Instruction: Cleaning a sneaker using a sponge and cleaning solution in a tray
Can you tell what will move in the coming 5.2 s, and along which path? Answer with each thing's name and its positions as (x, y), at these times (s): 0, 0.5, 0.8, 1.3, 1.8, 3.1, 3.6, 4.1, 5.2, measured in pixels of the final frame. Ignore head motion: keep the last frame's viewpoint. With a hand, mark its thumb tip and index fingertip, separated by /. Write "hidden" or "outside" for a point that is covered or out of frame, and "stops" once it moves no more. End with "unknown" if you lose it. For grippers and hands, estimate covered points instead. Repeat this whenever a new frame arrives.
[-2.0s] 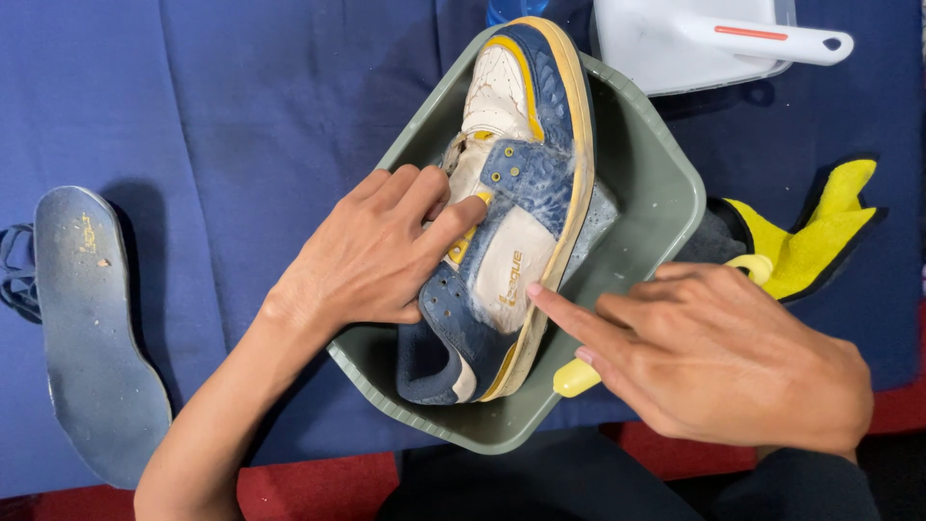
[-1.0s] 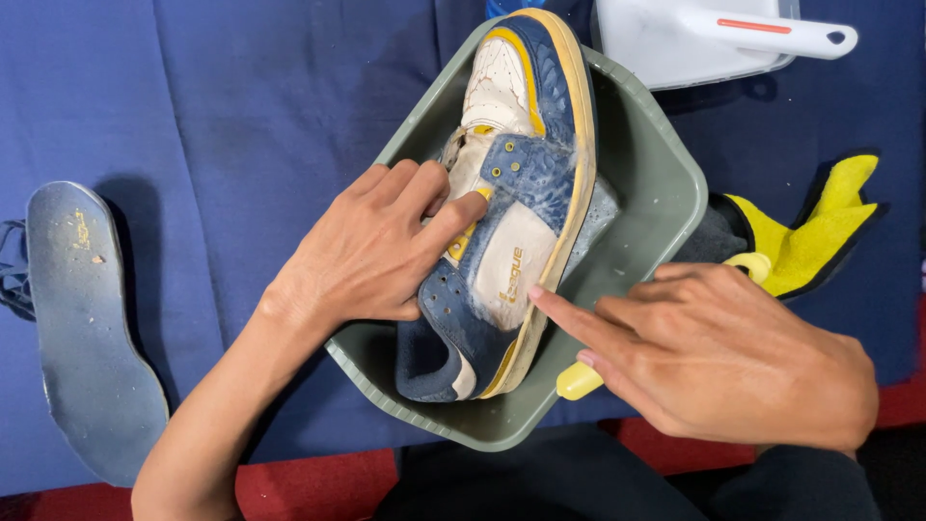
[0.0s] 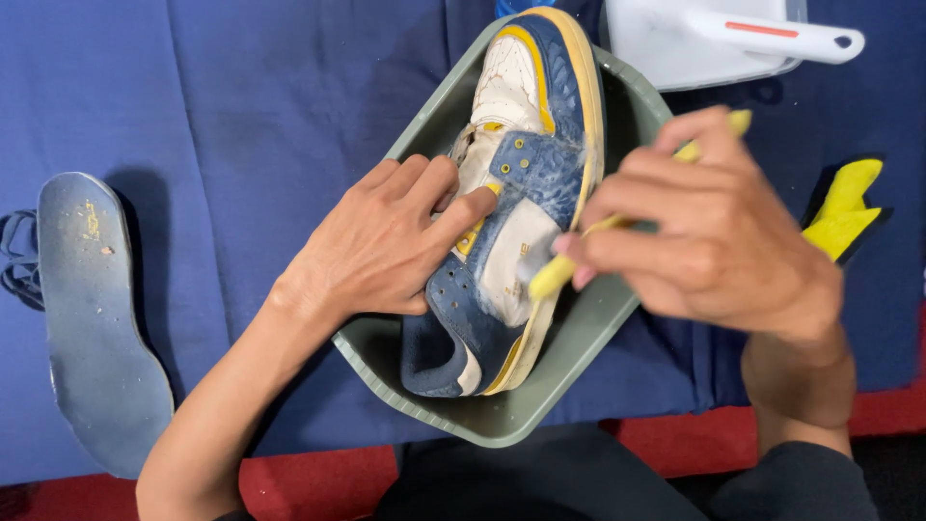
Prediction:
blue, white and yellow sneaker: (517, 207) (514, 208) (513, 215) (511, 225) stops
yellow scrub brush: (639, 207) (610, 227) (766, 190) (804, 178) (771, 221) (771, 221) (771, 221) (771, 221) (841, 125)
blue spray bottle: (524, 4) (524, 4) (524, 4) (524, 4) (524, 4) (694, 254) (630, 78) outside outside
left hand: (447, 255)/(484, 197) (428, 260)/(482, 195) (429, 265)/(486, 194) (432, 252)/(492, 186) (432, 266)/(478, 194) (433, 268)/(486, 194) (432, 270)/(484, 194) (430, 251)/(492, 185) (433, 269)/(482, 193)
right hand: (555, 237)/(581, 272) (547, 259)/(570, 267) (672, 192)/(670, 163) (743, 140)/(732, 122) (718, 60)/outside (639, 288)/(631, 263) unknown

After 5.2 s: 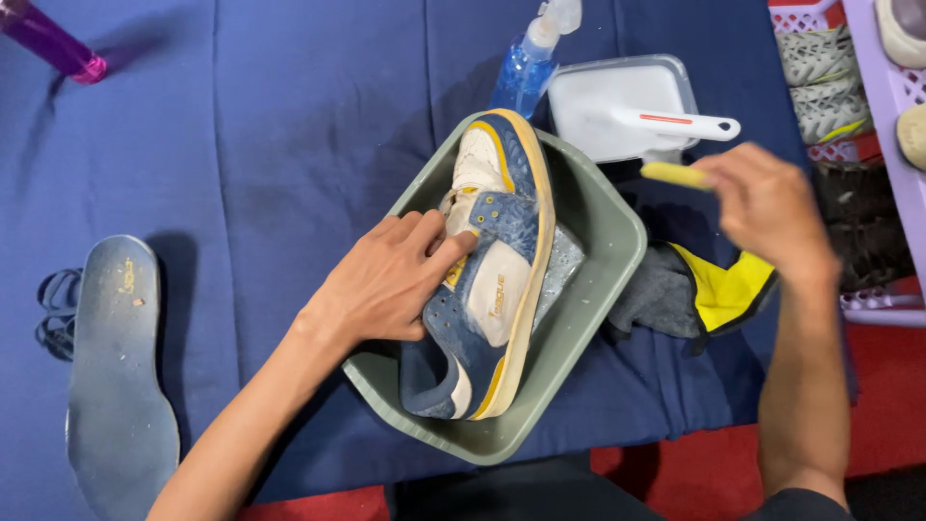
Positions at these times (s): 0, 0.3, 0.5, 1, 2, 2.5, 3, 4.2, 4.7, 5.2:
yellow scrub brush: (706, 178) (660, 188) (564, 279) (545, 220) (558, 221) (551, 232) (551, 234) (535, 213) (544, 229) (550, 250)
left hand: (428, 308)/(467, 241) (423, 304)/(466, 241) (429, 308)/(470, 241) (424, 296)/(476, 232) (429, 303)/(478, 232) (424, 295)/(471, 232) (424, 294)/(455, 234) stops
right hand: (720, 178)/(695, 170) (674, 182)/(658, 174) (528, 288)/(569, 278) (514, 225)/(554, 243) (520, 225)/(560, 241) (508, 238)/(545, 254) (503, 245)/(540, 258) (495, 215)/(538, 235) (492, 228)/(544, 249) (501, 260)/(550, 272)

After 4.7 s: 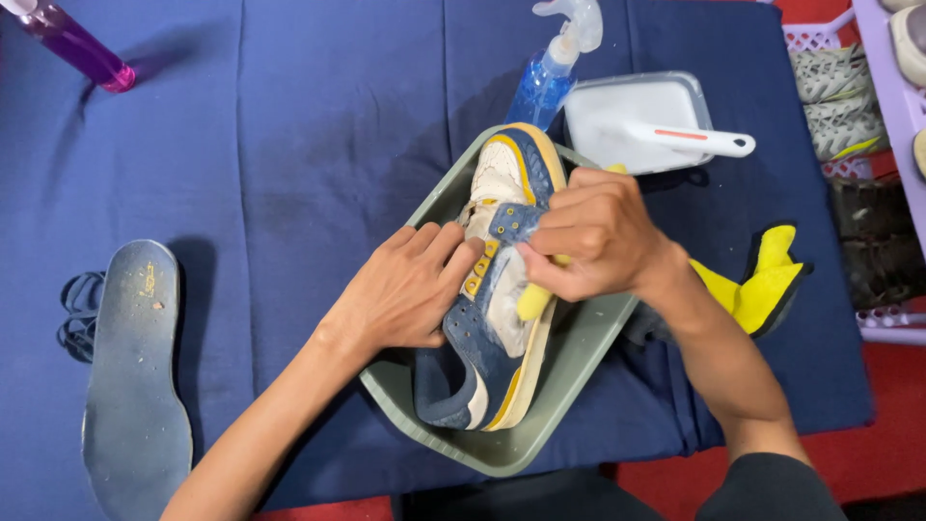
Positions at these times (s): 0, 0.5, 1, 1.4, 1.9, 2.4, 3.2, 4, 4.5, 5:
yellow scrub brush: (572, 242) (572, 264) (583, 259) (604, 227) (581, 266) (561, 275) (566, 230) (578, 227) (602, 222) (609, 226)
right hand: (513, 240)/(563, 261) (521, 272)/(570, 284) (531, 269)/(570, 282) (548, 228)/(593, 249) (526, 271)/(569, 290) (509, 286)/(552, 298) (527, 211)/(556, 241) (537, 214)/(559, 240) (550, 215)/(585, 239) (557, 224)/(594, 246)

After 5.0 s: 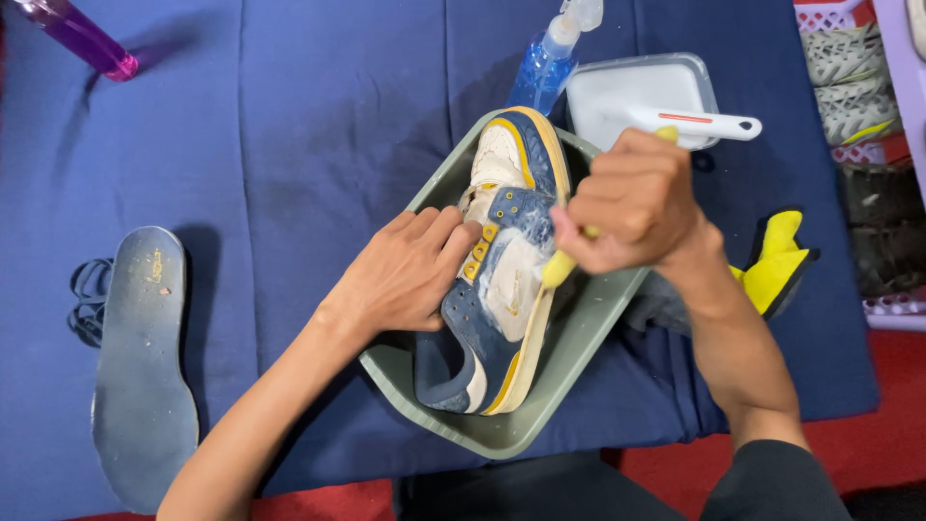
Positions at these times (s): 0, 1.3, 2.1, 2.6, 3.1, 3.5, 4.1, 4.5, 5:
yellow scrub brush: (608, 208) (584, 238) (566, 255) (559, 247) (557, 259) (563, 226) (567, 238) (576, 207) (567, 213)
right hand: (555, 207)/(592, 229) (534, 238)/(569, 258) (514, 254)/(553, 276) (510, 246)/(551, 269) (506, 263)/(548, 279) (511, 231)/(546, 255) (515, 230)/(552, 256) (531, 192)/(565, 220) (520, 200)/(553, 228)

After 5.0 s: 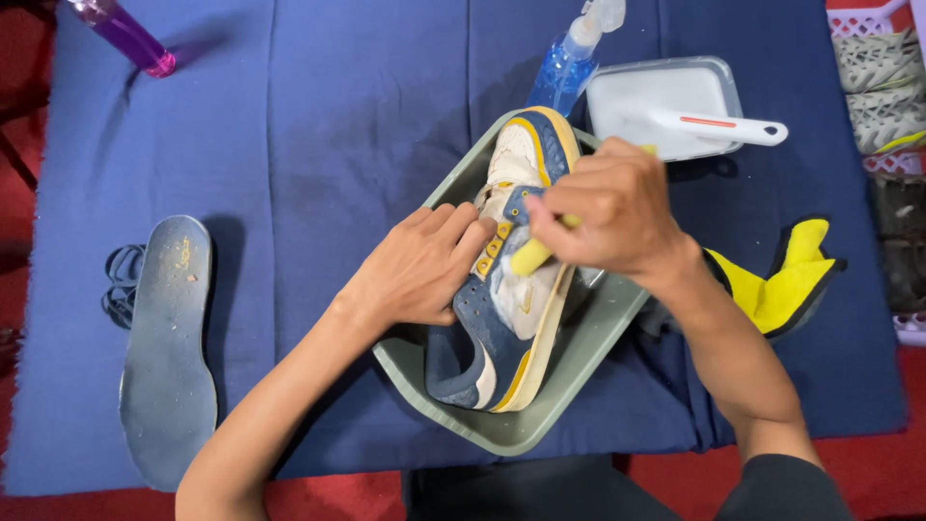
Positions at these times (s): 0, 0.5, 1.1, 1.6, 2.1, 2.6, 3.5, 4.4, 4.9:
yellow scrub brush: (582, 211) (620, 215) (612, 238) (609, 146) (583, 153) (593, 169) (631, 197) (646, 175) (609, 194)
left hand: (447, 293)/(486, 225) (459, 279)/(491, 226) (454, 279)/(481, 229) (475, 250)/(465, 261) (474, 254)/(464, 266) (469, 254)/(465, 268) (463, 278)/(469, 260) (459, 290)/(473, 258) (460, 290)/(472, 259)
right hand: (534, 198)/(567, 226) (567, 206)/(601, 231) (555, 231)/(588, 255) (566, 121)/(593, 161) (530, 145)/(560, 168) (541, 158)/(577, 187) (579, 191)/(617, 213) (594, 158)/(626, 194) (558, 186)/(589, 211)

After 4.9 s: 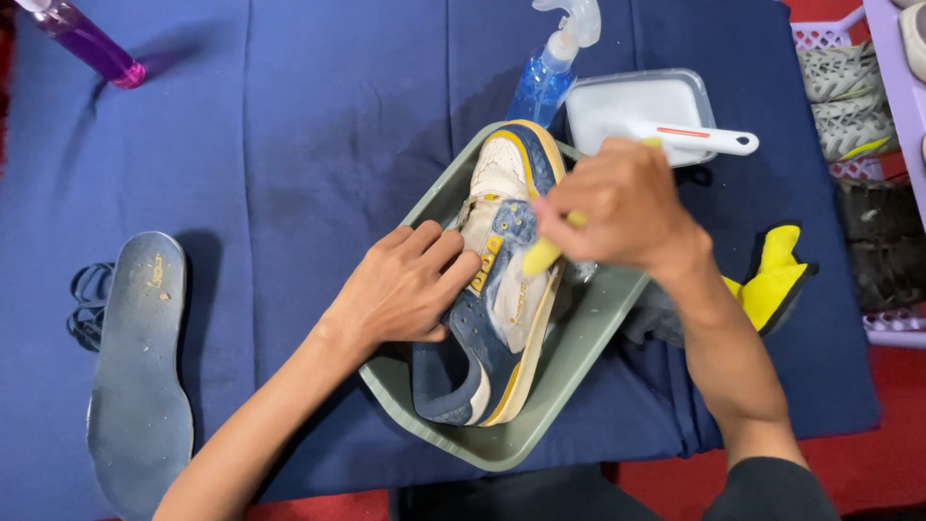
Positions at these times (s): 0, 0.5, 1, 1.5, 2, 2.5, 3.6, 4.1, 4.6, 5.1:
yellow scrub brush: (592, 207) (544, 249) (550, 228) (553, 228) (568, 202) (565, 223) (579, 213) (563, 213) (579, 202) (588, 209)
left hand: (445, 303)/(456, 273) (436, 285)/(438, 272) (434, 279)/(432, 276) stops
right hand: (542, 199)/(573, 224) (490, 240)/(532, 267) (508, 209)/(533, 249) (510, 206)/(541, 247) (523, 186)/(552, 221) (520, 202)/(556, 243) (531, 184)/(575, 239) (515, 196)/(549, 231) (526, 173)/(569, 220) (535, 181)/(576, 225)

